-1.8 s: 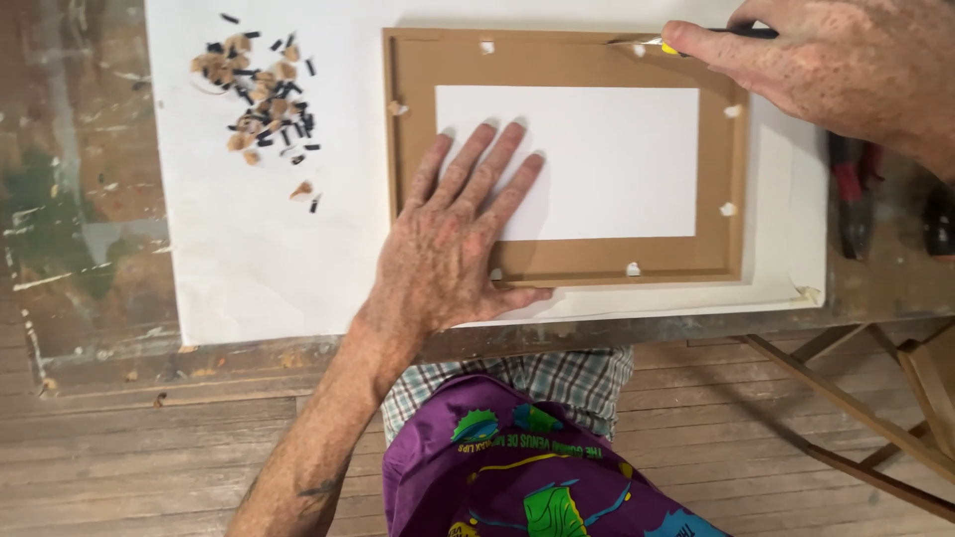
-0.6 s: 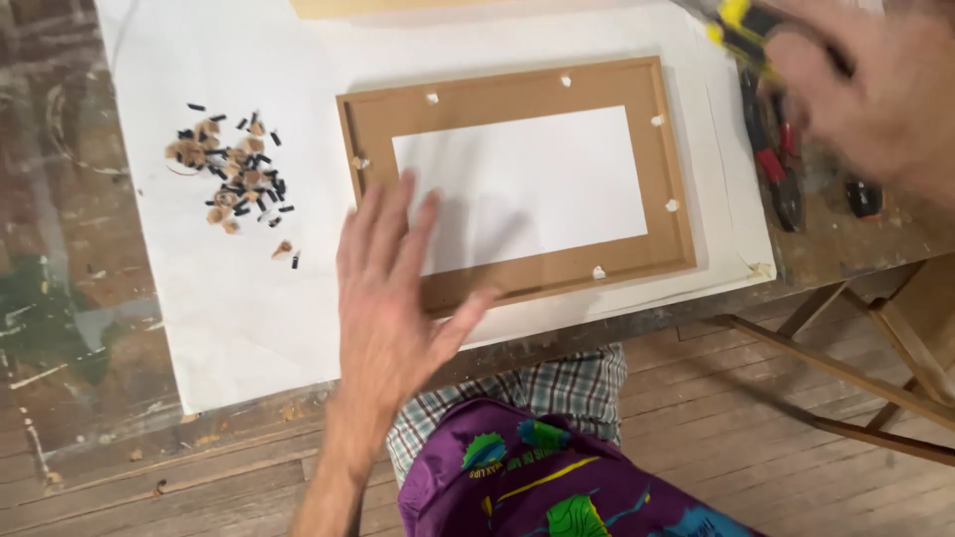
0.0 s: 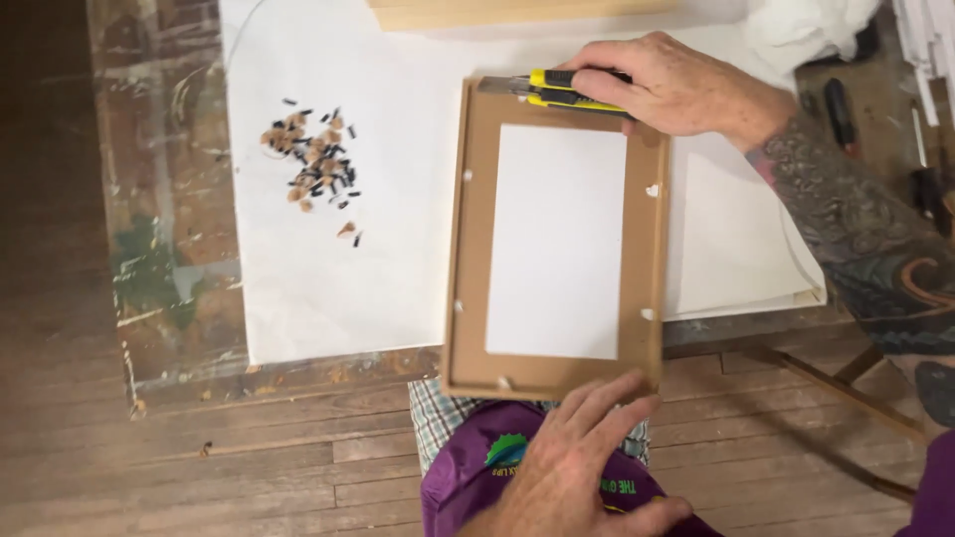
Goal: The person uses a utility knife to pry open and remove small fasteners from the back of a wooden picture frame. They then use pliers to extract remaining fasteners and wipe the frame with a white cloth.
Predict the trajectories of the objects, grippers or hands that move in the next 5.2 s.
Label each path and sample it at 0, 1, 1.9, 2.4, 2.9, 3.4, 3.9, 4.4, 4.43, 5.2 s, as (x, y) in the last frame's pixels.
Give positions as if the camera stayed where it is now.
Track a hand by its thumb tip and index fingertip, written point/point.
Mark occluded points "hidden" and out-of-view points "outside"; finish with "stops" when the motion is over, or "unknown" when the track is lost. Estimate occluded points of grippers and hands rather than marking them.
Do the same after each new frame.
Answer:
wooden picture frame: (557, 240) (548, 255) (549, 252) (550, 252) (554, 263) (549, 231) (536, 229) stops
yellow and black utility knife: (585, 91) (532, 106) (651, 99) (670, 105) (745, 168) (580, 110) (483, 127) (468, 123) (469, 123) (561, 125)
left hand: (671, 501)/(649, 401) (565, 238)/(523, 157) (561, 236)/(521, 156) (564, 237)/(523, 155) (524, 317)/(494, 255) (682, 470)/(675, 382) (589, 349)/(557, 232) stops
right hand: (587, 82)/(572, 86) (563, 105)/(490, 93) (692, 86)/(620, 94) (754, 93)/(693, 93) (726, 181)/(722, 184) (546, 125)/(556, 133) (492, 145)/(438, 120) (504, 119)/(425, 111) (509, 118)/(424, 108) (610, 123)/(518, 115)

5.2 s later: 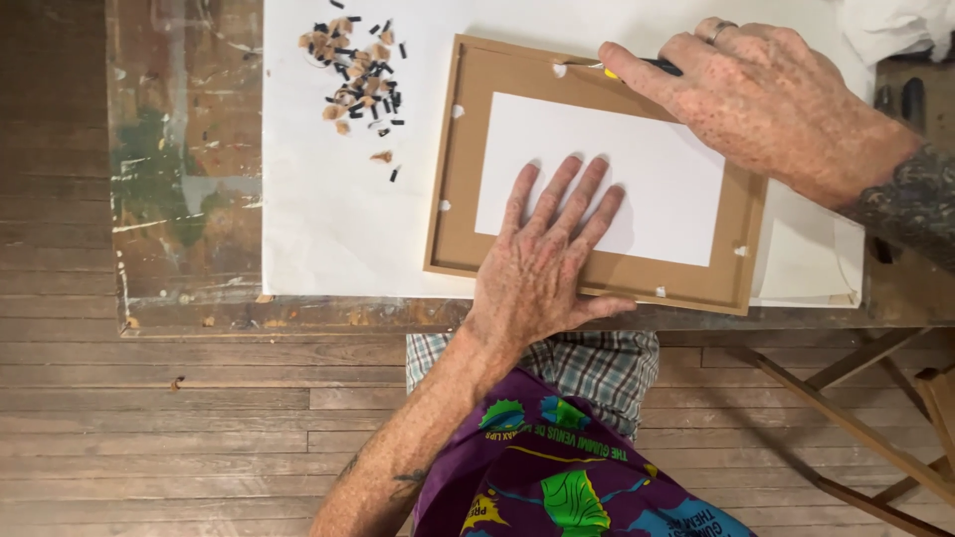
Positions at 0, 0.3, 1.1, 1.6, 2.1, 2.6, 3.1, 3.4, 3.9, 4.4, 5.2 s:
wooden picture frame: (600, 178) (601, 179) (605, 183) (626, 188) (612, 199) (613, 181) (606, 177) (600, 175) (603, 176) stops
yellow and black utility knife: (654, 67) (704, 83) (860, 109) (889, 171) (847, 159) (756, 61) (697, 34) (683, 24) (731, 52) (780, 79) (881, 129)
left hand: (640, 311)/(621, 184) (640, 312)/(621, 185) (646, 313)/(629, 189) (542, 239)/(480, 157) (551, 359)/(508, 279) (656, 432)/(608, 346) (679, 183)/(634, 76) (682, 169)/(635, 56) (684, 168)/(632, 59) (685, 172)/(631, 65) (692, 173)/(638, 62)
right hand: (705, 73)/(610, 48) (751, 89)/(662, 61) (918, 102)/(847, 94) (856, 173)/(859, 164) (818, 128)/(791, 131) (726, 51)/(713, 43) (695, 52)/outside (681, 29)/outside unknown

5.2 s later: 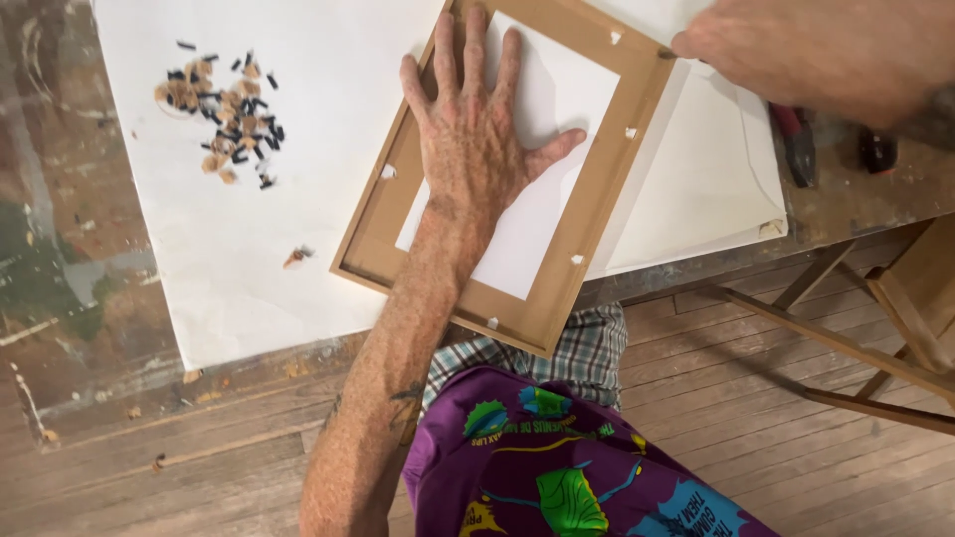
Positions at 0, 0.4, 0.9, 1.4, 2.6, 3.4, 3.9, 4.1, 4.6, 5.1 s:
wooden picture frame: (509, 155) (512, 156) (564, 159) (520, 153) (505, 153) (525, 150) (550, 173) outside outside (700, 37)
yellow and black utility knife: (748, 50) (803, 66) (760, 133) (575, 23) (461, 11) outside stops
left hand: (588, 131)/(508, 29) (515, 140)/(442, 54) (528, 272)/(458, 189) (630, 366)/(527, 268) (485, 268)/(367, 200) (422, 263)/(329, 162) (430, 302)/(279, 186) (319, 189)/outside outside (542, 282)/(475, 198)
right hand: (789, 47)/(760, 35) (755, 94)/(758, 52) (730, 114)/(706, 82) (532, 35)/(542, 37) (485, 24)/outside (725, 82)/(715, 88) (719, 240)/(740, 185) (723, 81)/outside outside outside

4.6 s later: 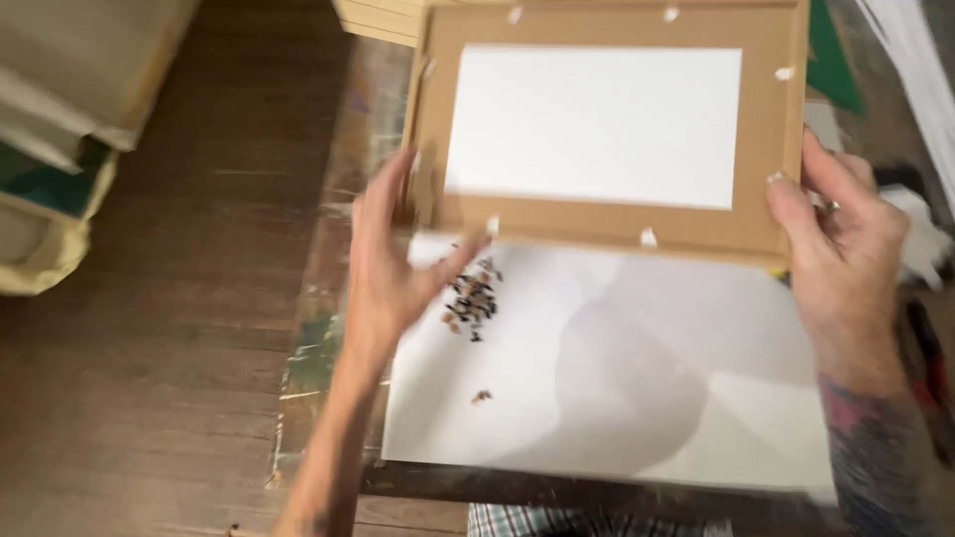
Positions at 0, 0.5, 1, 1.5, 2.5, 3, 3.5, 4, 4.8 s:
wooden picture frame: (597, 125) (831, 360) outside (850, 421) (776, 342) (769, 323) (772, 314) (772, 311) (843, 380)
white cloth: (916, 236) (916, 236) outside outside outside outside (890, 149) (901, 158) outside
left hand: (486, 250)/(411, 155) (687, 491)/(632, 403) outside (930, 437)/(944, 257) (763, 500)/(638, 356) (752, 472)/(647, 357) (719, 460)/(654, 361) (710, 465)/(652, 361) (639, 377)/(635, 349)
right hand: (784, 191)/(794, 144) outside outside outside outside/(948, 258) outside/(931, 238) (839, 132)/(824, 144) (858, 128)/(851, 149) outside

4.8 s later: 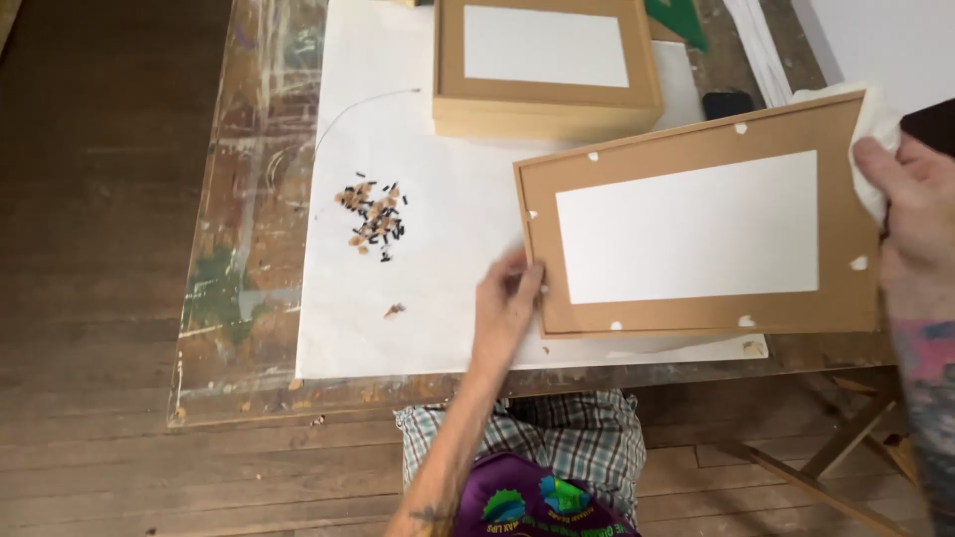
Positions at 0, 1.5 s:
wooden picture frame: (686, 228) (640, 110)
white cloth: (874, 149) (815, 54)
right hand: (856, 142)/(848, 131) (825, 23)/(816, 12)

